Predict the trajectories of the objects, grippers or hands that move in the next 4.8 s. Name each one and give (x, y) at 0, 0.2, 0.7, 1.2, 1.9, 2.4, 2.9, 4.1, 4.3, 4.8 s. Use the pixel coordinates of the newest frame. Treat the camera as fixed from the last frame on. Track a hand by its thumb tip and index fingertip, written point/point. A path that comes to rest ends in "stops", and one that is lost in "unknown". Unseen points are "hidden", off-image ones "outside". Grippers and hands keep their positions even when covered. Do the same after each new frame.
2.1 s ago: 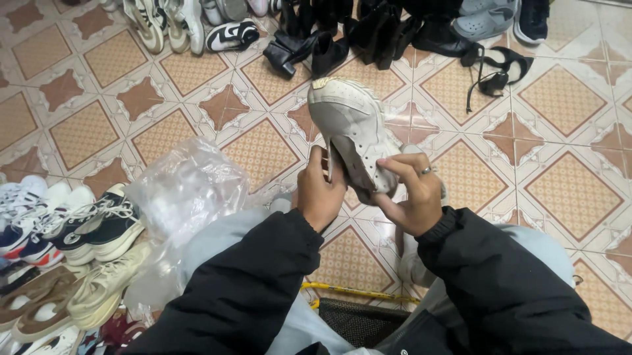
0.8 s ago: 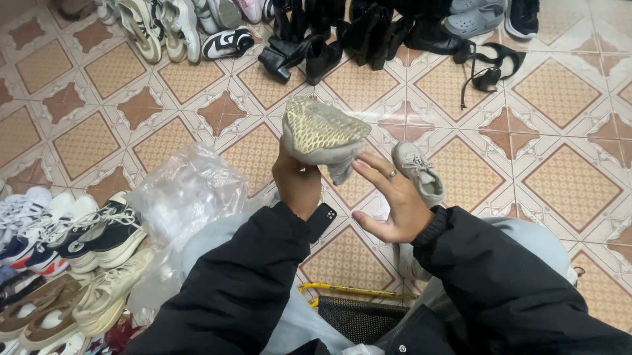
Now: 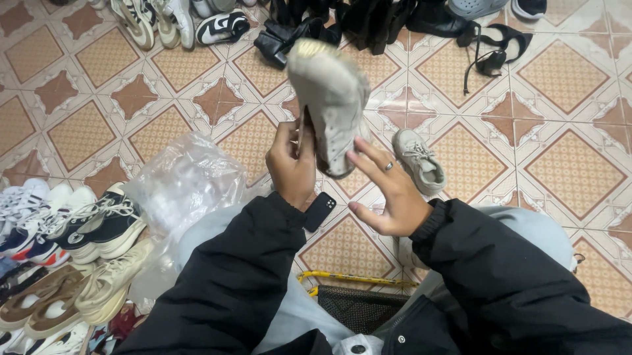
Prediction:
light grey unlaced sneaker: (331, 108) (337, 112) (340, 123) (350, 134) (357, 143) (356, 147) stops
left hand: (304, 125)/(308, 128) (311, 131)/(312, 139) (315, 136)/(317, 143) (329, 142)/(326, 139) (336, 151)/(335, 147) stops
right hand: (350, 203)/(348, 153) (353, 197)/(355, 144) (355, 193)/(356, 144) (358, 183)/(370, 127) (372, 170)/(383, 121) (372, 166)/(381, 125) (372, 163)/(379, 126) (375, 161)/(385, 125) (374, 160)/(382, 127) (373, 161)/(379, 132)

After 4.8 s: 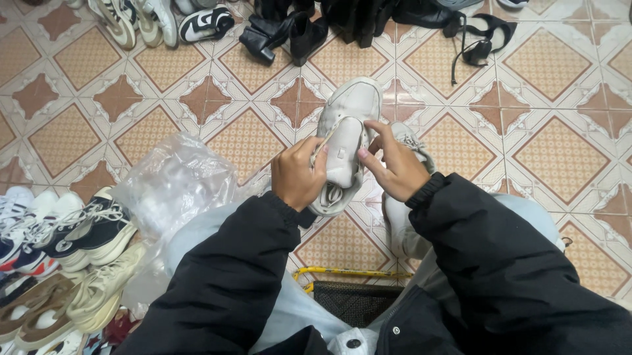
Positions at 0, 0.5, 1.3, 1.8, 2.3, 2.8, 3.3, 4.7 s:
light grey unlaced sneaker: (345, 142) (345, 147) (344, 159) (346, 161) (347, 161) (342, 157) (336, 142) (345, 146)
left hand: (325, 149)/(324, 145) (328, 151)/(326, 147) (333, 160)/(335, 153) (336, 165)/(338, 158) (336, 167)/(340, 156) (326, 156)/(329, 148) (321, 143)/(321, 137) (333, 152)/(332, 145)
right hand: (362, 154)/(367, 125) (360, 156)/(361, 125) (357, 158)/(355, 131) (363, 155)/(362, 125) (366, 148)/(370, 116) (361, 155)/(350, 134) (365, 152)/(358, 120) (376, 137)/(378, 101)

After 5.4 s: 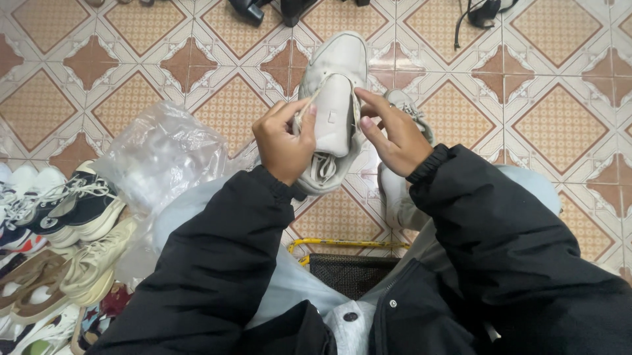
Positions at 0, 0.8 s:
light grey unlaced sneaker: (332, 111) (323, 95)
left hand: (314, 105)/(313, 99) (296, 96)/(294, 88)
right hand: (363, 121)/(355, 90) (354, 133)/(358, 102)

